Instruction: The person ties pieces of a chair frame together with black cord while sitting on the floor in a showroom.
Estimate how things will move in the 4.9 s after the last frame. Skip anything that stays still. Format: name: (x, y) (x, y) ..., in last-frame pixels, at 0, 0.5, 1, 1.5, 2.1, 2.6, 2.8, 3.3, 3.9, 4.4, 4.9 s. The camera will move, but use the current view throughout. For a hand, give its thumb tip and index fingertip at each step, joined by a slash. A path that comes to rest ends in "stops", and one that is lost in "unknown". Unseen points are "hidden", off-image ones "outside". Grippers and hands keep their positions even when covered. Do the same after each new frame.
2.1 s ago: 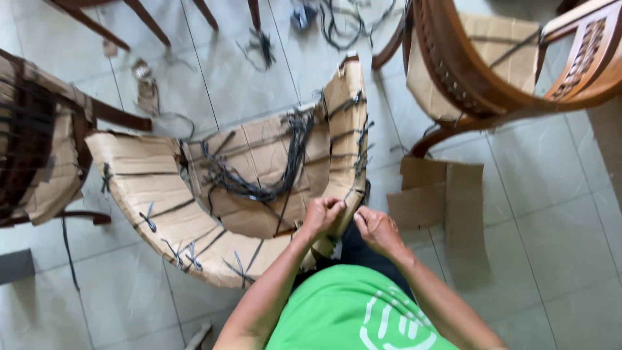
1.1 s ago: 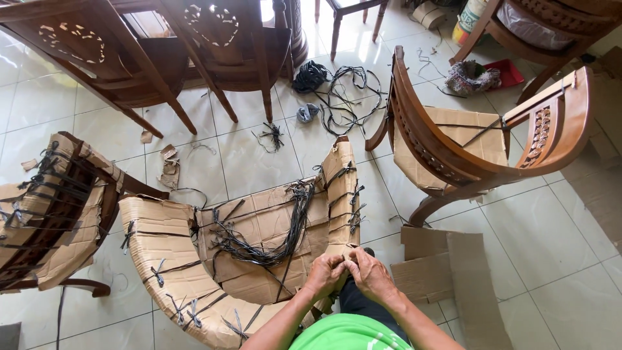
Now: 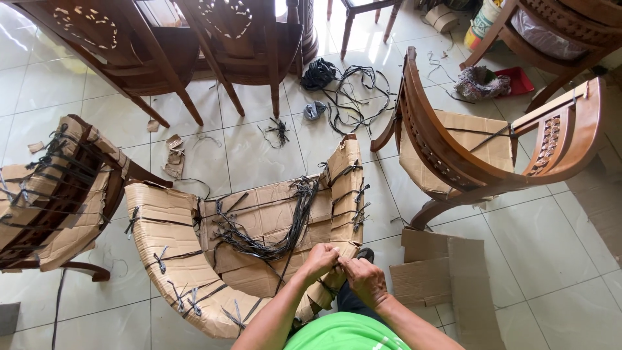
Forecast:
black cord tie: (339, 258) (337, 259) (343, 256) (343, 261) (359, 262) (354, 256) (353, 255) (350, 253) (342, 252) stops
left hand: (338, 249)/(341, 258) (331, 241)/(332, 240) (341, 259)/(336, 262) (328, 266)/(327, 268) (347, 255)/(347, 262) (346, 265)/(349, 268) (347, 266)/(354, 265) (350, 263)/(352, 259) (339, 251)/(339, 244) (340, 258)/(336, 234) (339, 260)/(337, 235)
right hand: (342, 265)/(341, 258) (341, 268)/(340, 270) (344, 259)/(344, 266) (358, 264)/(357, 266) (380, 268)/(380, 274) (362, 246)/(356, 256) (354, 257)/(347, 255) (353, 256)/(352, 261) (345, 260)/(345, 260) (348, 257)/(349, 257) (349, 257)/(346, 253)

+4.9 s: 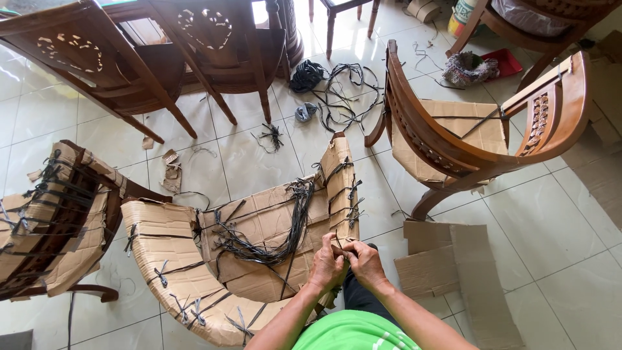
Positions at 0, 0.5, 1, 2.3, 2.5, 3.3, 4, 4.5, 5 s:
cardboard-wrapped curved chair: (254, 250) (254, 250) (254, 250) (254, 250) (254, 250) (247, 238) (244, 239) (261, 234) (262, 257)
black cord tie: (341, 248) (342, 251) (343, 248) (345, 247) (354, 254) stops
black cord strand: hidden hidden hidden hidden hidden hidden (287, 243) (260, 245) (280, 279)
left hand: (339, 258)/(333, 233) (340, 252)/(334, 231) (341, 252)/(338, 252) (336, 257)/(332, 257) (307, 259)/(308, 260) (211, 294)/(175, 293) (202, 307)/(166, 309) (212, 295)/(176, 296) (271, 257)/(282, 252)
right hand: (347, 254)/(344, 250) (346, 257)/(343, 252) (347, 254)/(349, 259) (360, 244)/(362, 247) (385, 250)/(385, 255) (346, 218)/(341, 215) (300, 249)/(295, 248) (276, 245)/(258, 248) (307, 284)/(283, 280)

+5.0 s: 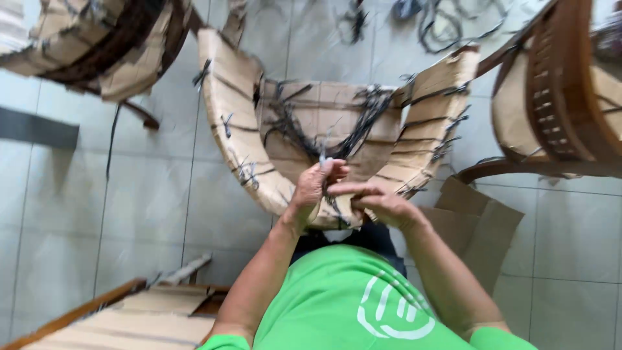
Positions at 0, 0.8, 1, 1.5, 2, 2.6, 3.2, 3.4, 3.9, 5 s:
black cord strand: (328, 185) (356, 190) (354, 185) (375, 197) (378, 189) (396, 190) (402, 239) (383, 238) (398, 242) (351, 191)
left hand: (328, 160)/(338, 160) (365, 178)/(379, 185) (323, 145)/(335, 164) (377, 194)/(383, 181) (341, 181)/(332, 190) (324, 159)/(318, 177) (350, 206)/(340, 209) (372, 239)/(366, 237) (327, 205)/(325, 207) (350, 190)/(344, 195)
right hand: (357, 202)/(333, 188) (360, 204)/(353, 215) (367, 202)/(364, 218) (375, 206)/(374, 217) (415, 198)/(409, 212) (477, 210)/(464, 223) (465, 259)/(471, 250) (396, 241)/(400, 210) (419, 254)/(412, 257) (369, 221)/(367, 218)

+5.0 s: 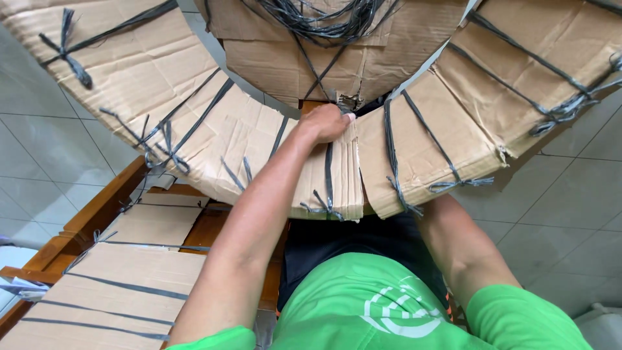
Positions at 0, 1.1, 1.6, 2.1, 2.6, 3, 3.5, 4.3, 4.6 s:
black cord strand: (352, 113) (333, 141) (374, 252) (361, 245) (361, 268) (357, 263) (354, 271) (350, 287) (356, 283)
left hand: (348, 122)/(339, 125) (322, 122)/(322, 130) (369, 240)/(374, 239) (355, 232)/(351, 228) (362, 263)/(364, 268) (366, 258)/(358, 266) (354, 251)/(350, 253) (338, 272)/(316, 275) (348, 264)/(332, 270)
right hand: (378, 154)/(375, 148) (389, 212)/(382, 209) (377, 278)/(377, 271) (368, 286)/(373, 278) (382, 283)/(377, 277) (373, 277)/(369, 275) (380, 282)/(378, 284) (380, 290)/(377, 293) (376, 297)/(375, 299)

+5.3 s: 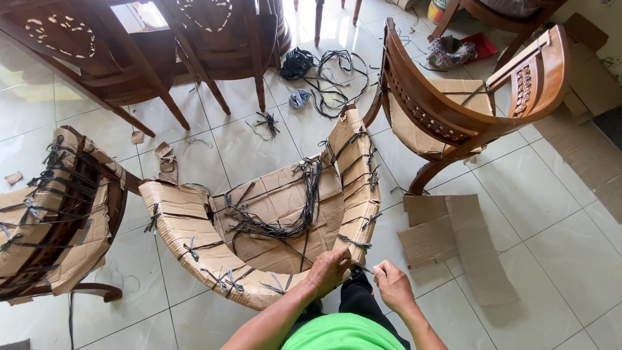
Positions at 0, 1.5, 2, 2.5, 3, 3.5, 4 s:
black cord strand: (360, 267) (346, 260) (350, 261) (350, 262) (355, 263) (365, 268) (359, 261)
right hand: (376, 269)/(376, 278) (348, 265)/(349, 264) (351, 262)/(350, 272) (351, 260)/(347, 267) (374, 268)/(373, 273) (381, 272)/(382, 280) (368, 251)/(360, 262)

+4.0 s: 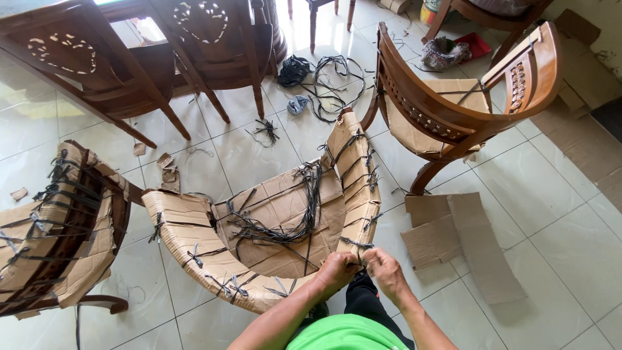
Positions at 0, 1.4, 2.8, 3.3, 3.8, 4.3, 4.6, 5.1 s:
left hand: (355, 269)/(355, 273) (353, 253)/(351, 247) (352, 265)/(349, 244) (350, 263)/(348, 246) (353, 264)/(354, 246) (352, 265)/(350, 261) (350, 263)/(347, 262) (350, 264)/(346, 264)
right hand: (368, 251)/(361, 262) (358, 263)/(362, 266) (360, 260)/(359, 255) (358, 261)/(356, 255) (361, 258)/(359, 265) (358, 265)/(355, 269) stops

